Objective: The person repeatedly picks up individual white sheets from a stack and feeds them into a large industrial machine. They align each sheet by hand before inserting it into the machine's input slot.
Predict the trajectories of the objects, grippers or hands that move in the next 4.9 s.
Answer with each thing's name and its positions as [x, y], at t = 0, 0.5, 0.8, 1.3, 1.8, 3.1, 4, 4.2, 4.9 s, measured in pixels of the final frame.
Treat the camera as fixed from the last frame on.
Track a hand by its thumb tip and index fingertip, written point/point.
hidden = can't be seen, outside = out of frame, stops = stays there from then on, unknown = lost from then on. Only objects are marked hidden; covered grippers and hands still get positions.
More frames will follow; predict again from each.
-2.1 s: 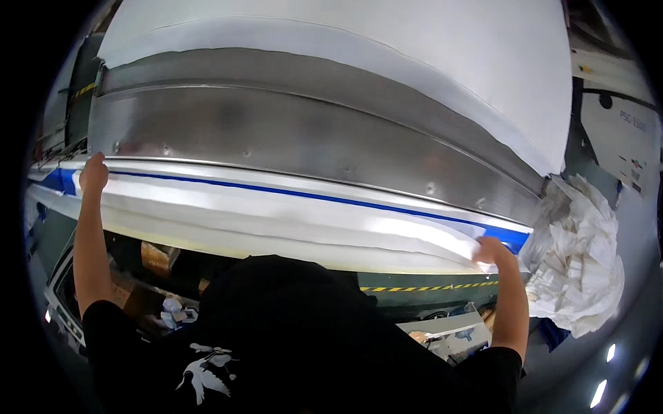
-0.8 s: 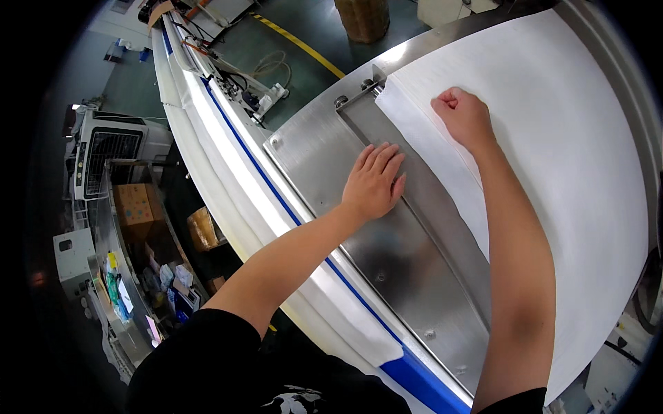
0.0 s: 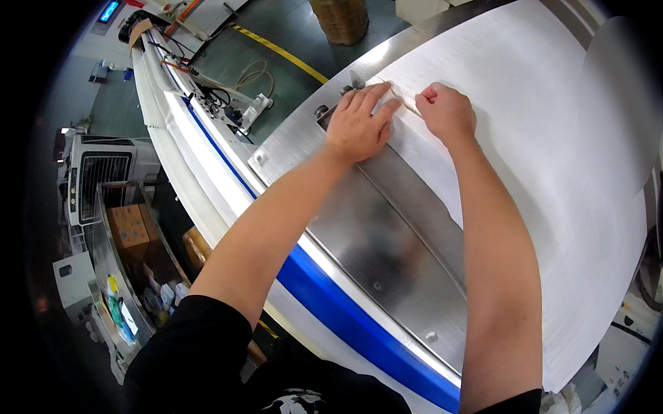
long white folded sheet bundle: [452, 191] [453, 221] [485, 276] [480, 294] [519, 288] [364, 319] [376, 320] [413, 363] [310, 305]
left hand: [386, 122]/[400, 103] [350, 118]/[372, 101] [351, 93]/[357, 89] [302, 54]/[304, 53] [318, 62]/[328, 59] [220, 177]/[217, 173] [295, 236]/[295, 224] [330, 285]/[333, 276] [403, 383]/[410, 378]
right hand: [422, 98]/[426, 101] [524, 290]/[522, 294] [554, 358]/[546, 361] [541, 385]/[545, 381] [554, 407]/[557, 402] outside outside [490, 406]/[490, 405] [414, 387]/[418, 383]

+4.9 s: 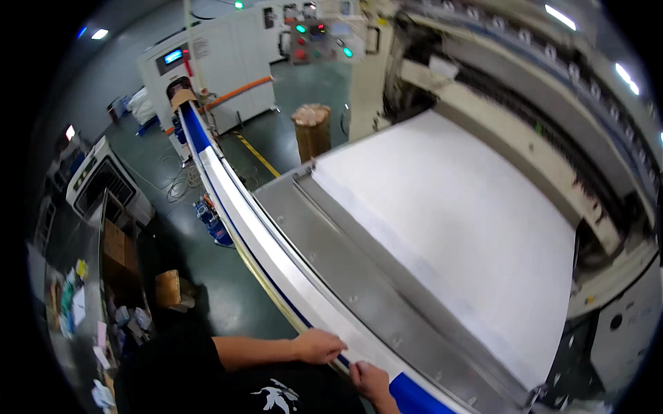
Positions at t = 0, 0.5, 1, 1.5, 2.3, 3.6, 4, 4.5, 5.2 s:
left hand: [337, 353]/[343, 350] [263, 347]/[270, 344] [239, 355]/[245, 348] [239, 358]/[246, 350] [234, 350]/[238, 345] [229, 349]/[233, 345] stops
right hand: [351, 367]/[356, 370] [288, 360]/[292, 353] [248, 358]/[260, 361] [236, 341]/[228, 351] [234, 336]/[222, 345] [244, 333]/[229, 342] [242, 333]/[227, 344] [242, 338]/[228, 349] [235, 340]/[221, 351]

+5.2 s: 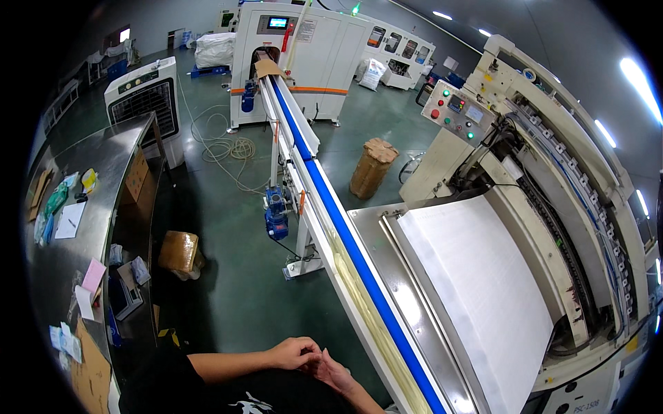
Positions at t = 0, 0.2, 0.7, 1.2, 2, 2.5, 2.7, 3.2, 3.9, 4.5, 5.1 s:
left hand: [319, 357]/[317, 355] [319, 356]/[318, 353] [311, 349]/[310, 350] [256, 362]/[255, 360] [256, 362]/[254, 360] [238, 361]/[236, 360] [244, 361]/[243, 360] [243, 357]/[240, 357] [244, 358]/[242, 358] [244, 358]/[242, 357] [291, 315]/[289, 309]
right hand: [325, 349]/[301, 356] [325, 349]/[301, 354] [317, 351]/[296, 354] [312, 356]/[298, 355] [307, 364]/[298, 362] [306, 368]/[302, 374] stops

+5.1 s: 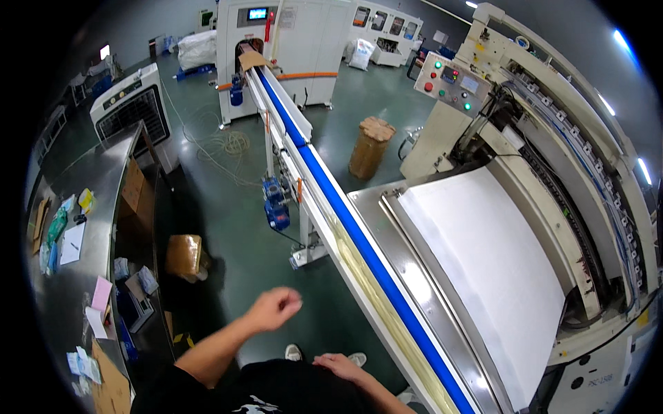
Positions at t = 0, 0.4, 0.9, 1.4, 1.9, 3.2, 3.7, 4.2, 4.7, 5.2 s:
left hand: [298, 308]/[296, 302] [276, 331]/[284, 333] [276, 294]/[285, 286] [262, 292]/[265, 282] [267, 285]/[270, 274] [329, 351]/[329, 342] [324, 353]/[325, 347] [323, 347]/[325, 344] [324, 343]/[327, 343] [331, 347]/[330, 349]
right hand: [316, 359]/[313, 365] [314, 361]/[312, 367] [323, 371]/[316, 372] [321, 356]/[318, 362] [321, 367]/[317, 370] [326, 345]/[309, 351] [329, 337]/[307, 353] [325, 338]/[305, 350] [316, 347]/[305, 355] [313, 357]/[305, 356]

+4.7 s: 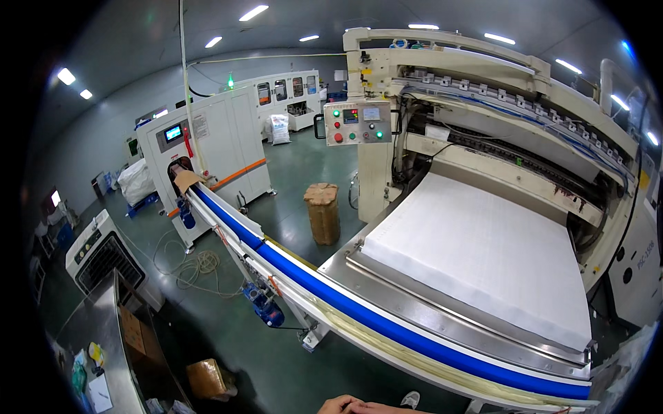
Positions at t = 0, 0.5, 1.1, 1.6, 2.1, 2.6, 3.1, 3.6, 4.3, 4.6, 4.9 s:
left hand: [356, 404]/[360, 402] [364, 404]/[365, 406] [379, 394]/[382, 388] [419, 372]/[417, 366] [428, 344]/[423, 340] [388, 288]/[385, 280] [387, 288]/[385, 278] [386, 286]/[384, 276] [371, 255]/[374, 245] stops
right hand: [353, 410]/outside outside outside/[360, 413] [413, 389]/[402, 393] [436, 360]/[428, 366] [432, 305]/[433, 308] [389, 250]/[390, 252] stops

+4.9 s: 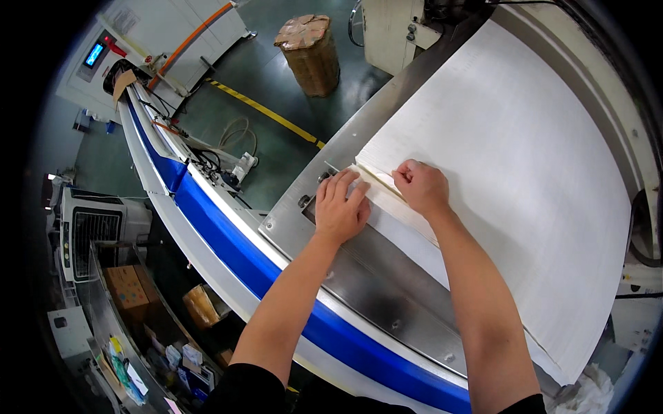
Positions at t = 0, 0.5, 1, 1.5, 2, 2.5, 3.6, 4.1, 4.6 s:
long white folded sheet bundle: [435, 250] [455, 281] [482, 315] [481, 327] [505, 317] [408, 385] [400, 374] [326, 333] [326, 333]
left hand: [362, 202]/[367, 185] [342, 203]/[357, 184] [312, 168]/[317, 166] [294, 164]/[298, 163] [313, 170]/[324, 166] [236, 272]/[238, 269] [260, 242]/[263, 228] [375, 242]/[373, 224] [384, 252]/[382, 234]
right hand: [397, 174]/[403, 175] [498, 298]/[496, 303] [562, 361]/[555, 368] [560, 383]/[562, 379] [574, 401]/[577, 394] outside outside [504, 367]/[506, 365] [404, 188]/[406, 187]

